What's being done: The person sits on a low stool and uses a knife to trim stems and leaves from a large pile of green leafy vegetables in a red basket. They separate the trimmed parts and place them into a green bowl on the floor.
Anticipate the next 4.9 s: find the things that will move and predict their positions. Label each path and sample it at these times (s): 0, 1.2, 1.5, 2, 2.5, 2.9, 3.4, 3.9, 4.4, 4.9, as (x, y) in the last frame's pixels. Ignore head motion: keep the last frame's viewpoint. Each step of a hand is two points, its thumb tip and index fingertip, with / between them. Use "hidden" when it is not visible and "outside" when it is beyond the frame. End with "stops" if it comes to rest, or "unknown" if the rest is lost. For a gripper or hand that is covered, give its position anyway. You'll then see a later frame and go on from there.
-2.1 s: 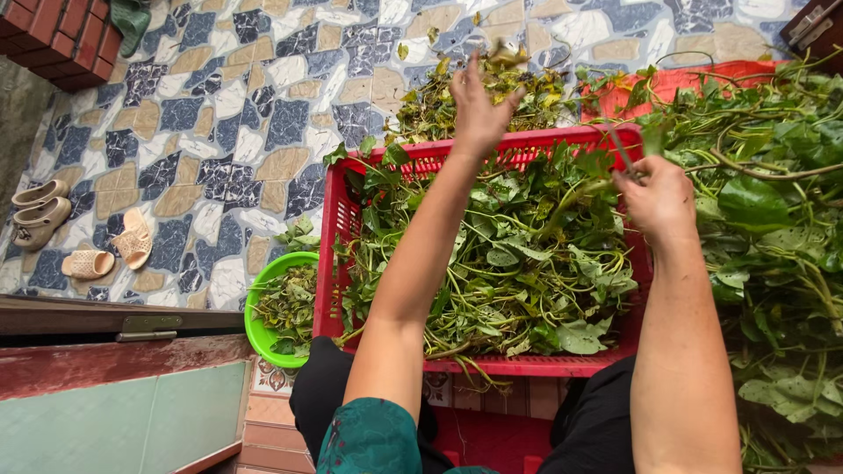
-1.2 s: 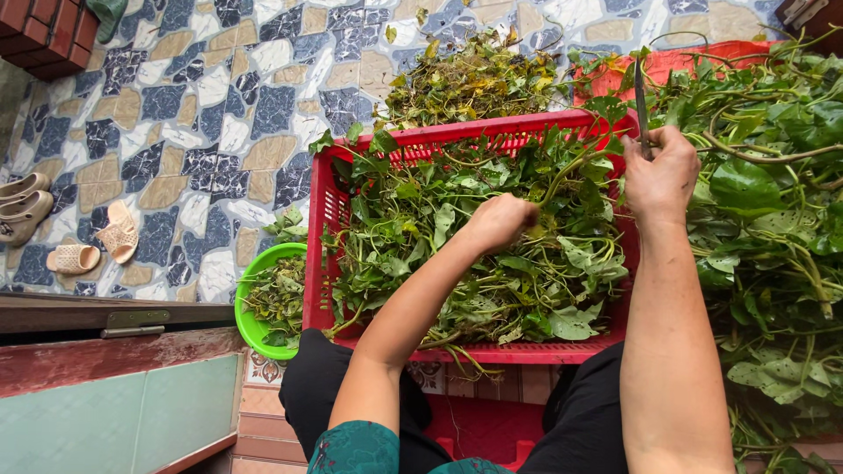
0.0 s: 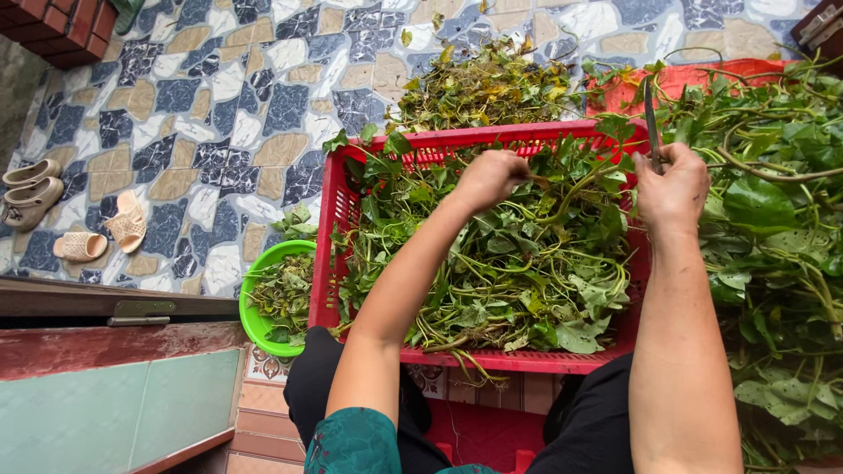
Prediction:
dark-handled kitchen knife: (652, 132) (641, 132) (643, 137) (646, 133) (639, 135) (633, 137) (627, 141) (618, 148) stops
left hand: (521, 183)/(529, 179) (522, 233)/(530, 227) (528, 252)/(530, 252) (531, 116)/(538, 104) (516, 174)/(522, 154) (512, 211)/(519, 205) (502, 203)/(522, 206) (504, 232)/(515, 228) (510, 202)/(516, 199) (495, 117)/(482, 88)
right hand: (635, 158)/(652, 162) (627, 161)/(643, 166) (628, 165)/(646, 169) (630, 161)/(646, 165) (623, 161)/(641, 161) (621, 164)/(638, 166) (615, 169)/(634, 171) (611, 173)/(628, 174) stops

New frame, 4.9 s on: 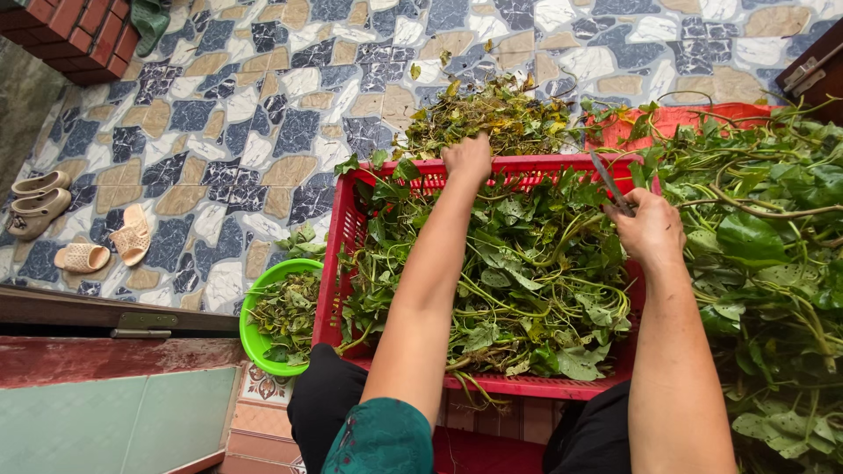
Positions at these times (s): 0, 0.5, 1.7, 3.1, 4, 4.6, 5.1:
dark-handled kitchen knife: (611, 186) (659, 185) (525, 235) (513, 239) (517, 234) (519, 230) (561, 209)
thick curved leafy vine: (569, 226) (597, 198) (507, 192) (528, 228) (688, 237) (811, 245) (811, 245)
left hand: (497, 149)/(485, 123) (565, 235)/(570, 239) (471, 240)/(483, 243) (485, 236)/(498, 234) (477, 244)/(484, 232) (521, 232)/(520, 225) (503, 248)/(504, 245)
right hand: (606, 208)/(620, 211) (648, 176)/(661, 174) (538, 248)/(572, 211) (532, 251)/(539, 250) (734, 199)/(741, 188) (532, 247)/(546, 207) (563, 222)/(584, 212)

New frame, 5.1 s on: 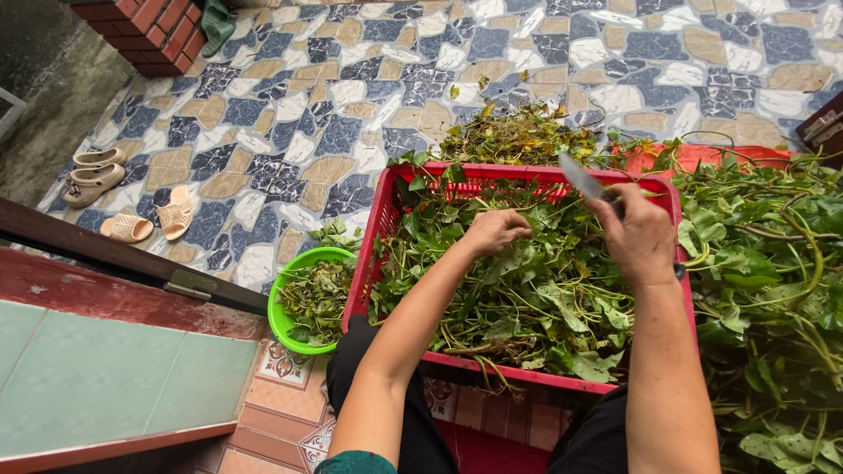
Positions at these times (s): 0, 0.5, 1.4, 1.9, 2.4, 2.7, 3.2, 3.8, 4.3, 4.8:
dark-handled kitchen knife: (593, 190) (582, 196) (562, 208) (725, 170) (614, 195) (813, 171) (669, 170) (664, 158) (668, 154) (651, 179)
thin leafy vine sprig: (529, 230) (539, 145) (560, 212) (615, 201) (609, 184) (817, 160) hidden hidden hidden hidden
long brownish leafy vine: hidden hidden hidden hidden hidden hidden hidden hidden (594, 266) (620, 193)
left hand: (532, 233)/(532, 232) (530, 132)/(543, 138) (551, 210)/(561, 215) (593, 217)/(594, 217) (604, 165)/(615, 168) (563, 260)/(548, 253) (563, 231)/(562, 227) (587, 248)/(591, 246) (581, 261)/(591, 262) (611, 163)/(618, 159)

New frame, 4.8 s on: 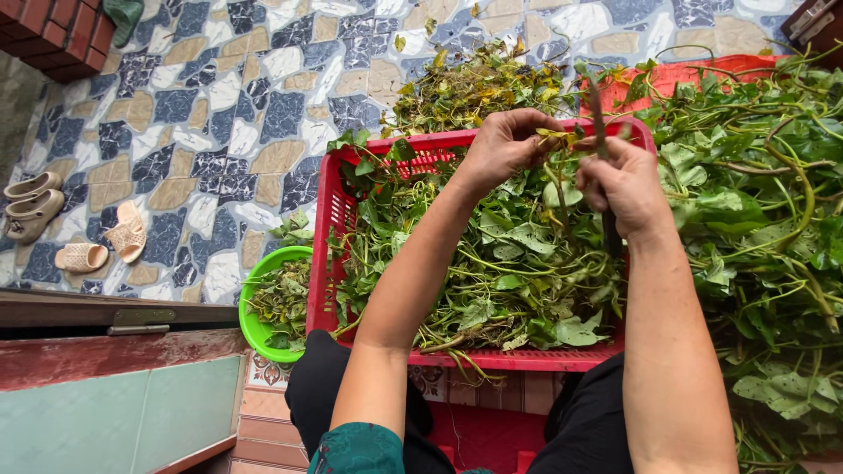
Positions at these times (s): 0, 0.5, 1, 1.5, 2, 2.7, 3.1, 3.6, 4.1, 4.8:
dark-handled kitchen knife: (602, 151) (575, 167) (611, 163) (597, 173) (603, 177) (566, 179) (532, 185) (483, 215) (563, 208) (510, 197)
long brownish leafy vine: (569, 171) (551, 187) (556, 217) (544, 191) (541, 213) (532, 177) (490, 181) (463, 204) (464, 193) (500, 227)
left hand: (555, 137)/(563, 130) (522, 144)/(527, 135) (532, 214)/(537, 206) (504, 201)/(512, 197) (443, 87)/(430, 67) (543, 220)/(539, 194) (442, 191)/(449, 175) (455, 208)/(445, 190) (397, 191)/(399, 181) (454, 207)/(449, 188)
right hand: (582, 159)/(578, 151) (554, 185)/(555, 177) (584, 164)/(585, 157) (571, 182)/(574, 175) (576, 193)/(575, 186) (551, 182)/(549, 142) (546, 197)/(559, 141) (490, 233)/(491, 189) (551, 192)/(534, 188) (508, 215)/(512, 206)

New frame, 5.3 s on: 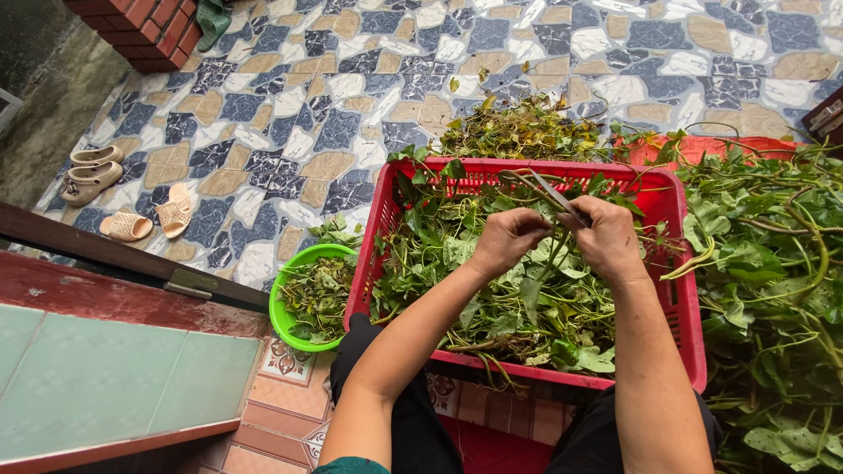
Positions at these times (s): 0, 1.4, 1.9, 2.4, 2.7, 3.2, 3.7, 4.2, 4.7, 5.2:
dark-handled kitchen knife: (564, 204) (620, 203) (606, 192) (676, 183) (618, 194) (527, 210) (700, 164) (539, 207) (698, 183) (547, 225)
long brownish leafy vine: (547, 224) (554, 174) (556, 189) (593, 205) (569, 230) (544, 207) (573, 218) (529, 213) hidden hidden
left hand: (549, 232)/(549, 225) (505, 190)/(506, 184) (522, 201)/(525, 192) (550, 231)/(552, 227) (502, 189)/(513, 187) (486, 187)/(496, 186) (539, 210)/(548, 213) (525, 195)/(531, 201) (487, 244)/(486, 241) (531, 231)/(531, 231)
right hand: (564, 215)/(565, 209) (638, 183)/(609, 182) (578, 209)/(600, 166) (672, 183)/(686, 184) (834, 203)/(824, 215) (546, 223)/(550, 200) (693, 174)/(704, 189) (557, 222)/(560, 205) (673, 190)/(702, 169) (546, 241)/(537, 235)

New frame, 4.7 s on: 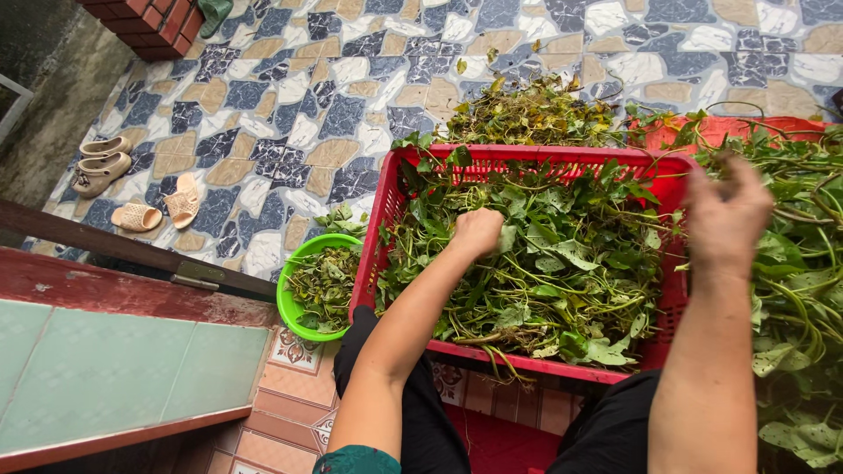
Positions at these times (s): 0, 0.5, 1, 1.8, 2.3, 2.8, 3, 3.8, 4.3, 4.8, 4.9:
dark-handled kitchen knife: (718, 171) (555, 217) (558, 213) (560, 191) (586, 189) (626, 158) (618, 164) (627, 171) (686, 157) (668, 163) (660, 162)
long green leafy vine: hidden hidden hidden hidden hidden hidden hidden (532, 203) (607, 144) (583, 200) (582, 192)
left hand: (494, 235)/(493, 233) (539, 224)/(539, 224) (488, 182)/(490, 177) (513, 202)/(519, 204) (564, 122)/(566, 117) (529, 141)/(511, 124) (521, 123)/(513, 115) (532, 173)/(532, 165) (588, 126)/(584, 116) (560, 198)/(566, 183) (544, 205)/(550, 192)
right hand: (691, 180)/(723, 156) (555, 234)/(545, 228) (551, 224)/(550, 222) (558, 212)/(563, 206) (574, 192)/(572, 191) (604, 182)/(605, 179) (599, 180)/(598, 178) (606, 181)/(604, 179) (641, 174)/(644, 163) (631, 186)/(632, 167) (630, 188)/(631, 165)

